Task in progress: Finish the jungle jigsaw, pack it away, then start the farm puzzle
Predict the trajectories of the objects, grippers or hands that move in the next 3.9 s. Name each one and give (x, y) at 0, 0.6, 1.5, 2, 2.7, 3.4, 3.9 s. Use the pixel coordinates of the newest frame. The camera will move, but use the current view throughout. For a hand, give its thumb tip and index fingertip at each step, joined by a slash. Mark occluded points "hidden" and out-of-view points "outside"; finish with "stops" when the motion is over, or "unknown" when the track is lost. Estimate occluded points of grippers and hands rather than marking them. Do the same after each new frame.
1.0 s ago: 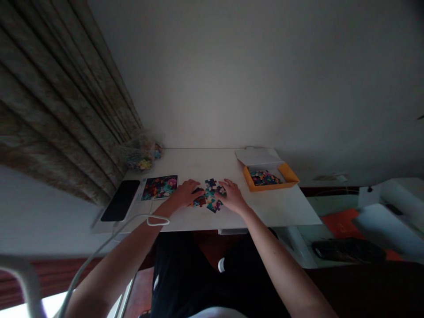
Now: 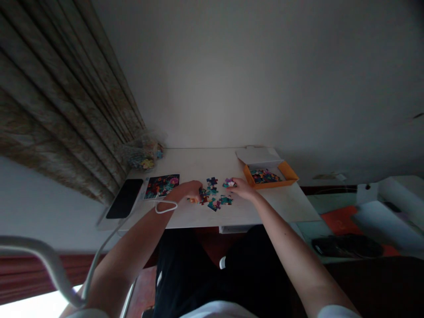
bunch of dark jungle jigsaw pieces: (212, 195) (212, 199) (212, 198) (214, 197) (220, 193) (228, 186) (229, 186)
left hand: (198, 202)/(199, 195) (198, 210)/(202, 196) (208, 199)/(212, 188) (207, 200)/(208, 192) (210, 197)/(210, 192) (222, 183)/(221, 185) (218, 185)/(220, 186)
right hand: (226, 190)/(227, 188) (228, 210)/(226, 198) (214, 213)/(215, 200) (214, 209)/(216, 199) (219, 193)/(223, 191) (230, 179)/(230, 181) (233, 178)/(231, 184)

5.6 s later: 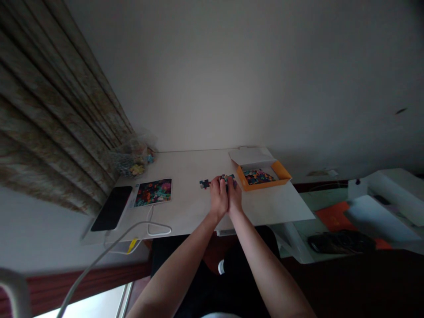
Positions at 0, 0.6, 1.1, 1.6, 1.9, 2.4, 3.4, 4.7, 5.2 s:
bunch of dark jungle jigsaw pieces: (225, 181) (272, 165) (268, 170) (263, 173) hidden hidden hidden hidden hidden
single dark blue jigsaw piece: (205, 184) (206, 184) (214, 179) (235, 187) (258, 174) hidden hidden hidden hidden
orange puzzle box: (260, 174) (260, 174) (260, 174) (260, 174) (260, 174) (260, 174) (259, 174) (235, 186) (221, 194)
left hand: (221, 180)/(223, 178) (204, 189)/(206, 180) (214, 182)/(214, 182) (236, 192)/(234, 191) (217, 193)/(221, 188) (206, 195)/(210, 191) (209, 195)/(211, 192) (203, 181)/(203, 179) (202, 174)/(192, 164)
right hand: (230, 177)/(225, 181) (268, 164)/(271, 166) (265, 167)/(267, 167) (233, 189)/(233, 184) (255, 174)/(257, 171) (273, 172)/(271, 169) (257, 178)/(256, 175) (223, 191)/(225, 199) (233, 193)/(232, 194)

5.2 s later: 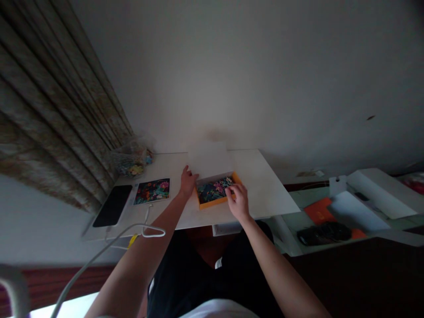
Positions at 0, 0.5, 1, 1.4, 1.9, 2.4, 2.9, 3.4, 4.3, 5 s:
orange puzzle box: (217, 188) (224, 189) (220, 190) (222, 186) (223, 184) (238, 163) (248, 151) stops
left hand: (199, 173)/(190, 164) (203, 208)/(204, 187) (204, 209)/(208, 197) (205, 203)/(209, 193) (205, 204)/(205, 186) (202, 194)/(202, 192) (203, 197)/(203, 195) (203, 198)/(204, 195) (154, 158)/(159, 153) (133, 158)/(133, 161)
right hand: (227, 188)/(227, 190) (257, 186)/(247, 180) (235, 196)/(238, 185) (236, 195)/(238, 184) (207, 204)/(207, 189) (223, 174)/(227, 166) (232, 156)/(236, 151) (232, 170)/(237, 163) (227, 185)/(228, 182) (226, 183)/(228, 181)

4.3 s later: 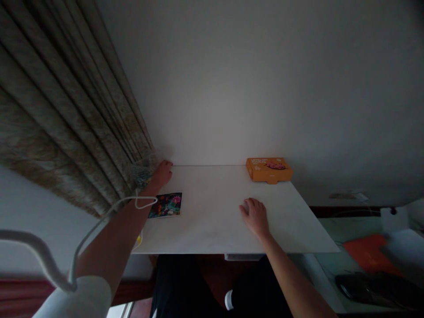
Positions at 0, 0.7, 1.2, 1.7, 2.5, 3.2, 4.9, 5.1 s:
clear plastic puzzle bag: (141, 172) (148, 176) (173, 174) (235, 200) (245, 205) (234, 210) (221, 209) (221, 208)
bunch of colourful farm jigsaw pieces: hidden hidden (178, 179) (237, 203) (247, 209) (238, 214) (222, 212) (222, 212)
left hand: (168, 171)/(174, 167) (150, 171)/(150, 174) (170, 154)/(167, 158) (233, 178)/(231, 182) (234, 183)/(234, 185) (213, 189)/(221, 192) (215, 225)/(217, 207) (215, 224)/(218, 207)
right hand: (242, 206)/(243, 202) (241, 204)/(243, 201) (238, 206)/(242, 201) (240, 208)/(239, 201) (253, 199)/(247, 205) (246, 204)/(243, 209) (241, 196)/(238, 197) (240, 193)/(237, 195)

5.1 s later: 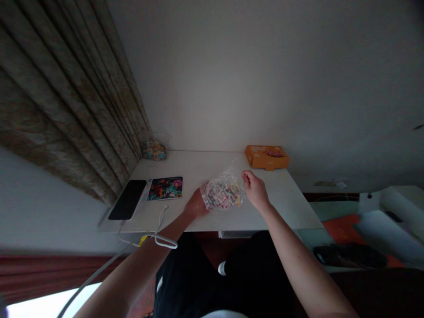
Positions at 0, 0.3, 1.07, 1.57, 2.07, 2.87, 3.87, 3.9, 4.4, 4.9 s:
clear plastic puzzle bag: (224, 190) (225, 191) (233, 193) (236, 190) (238, 181) (269, 176) (230, 181) (225, 172) (154, 143) (152, 149)
left hand: (216, 205)/(219, 189) (215, 206)/(218, 188) (237, 209)/(242, 196) (239, 204)/(245, 192) unknown
right hand: (243, 176)/(239, 178) (241, 173)/(238, 175) (242, 181)/(239, 182) (246, 178)/(243, 179) (259, 171)/(254, 171) (291, 170)/(289, 173) (244, 186)/(241, 189) stops

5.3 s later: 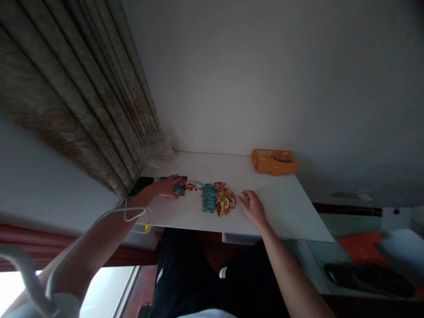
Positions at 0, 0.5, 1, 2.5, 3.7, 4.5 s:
folded puzzle picture leaflet: (172, 186) (172, 186) (170, 181) (223, 199) (232, 191) (234, 195)
left hand: (176, 198)/(183, 178) (173, 196)/(183, 182) (174, 182)/(179, 179) (225, 191)/(223, 187) (236, 204)/(230, 195) (216, 190)/(215, 183)
right hand: (238, 196)/(241, 194) (237, 197)/(242, 194) (238, 197)/(242, 194) (222, 199)/(221, 185) (238, 195)/(231, 198) unknown

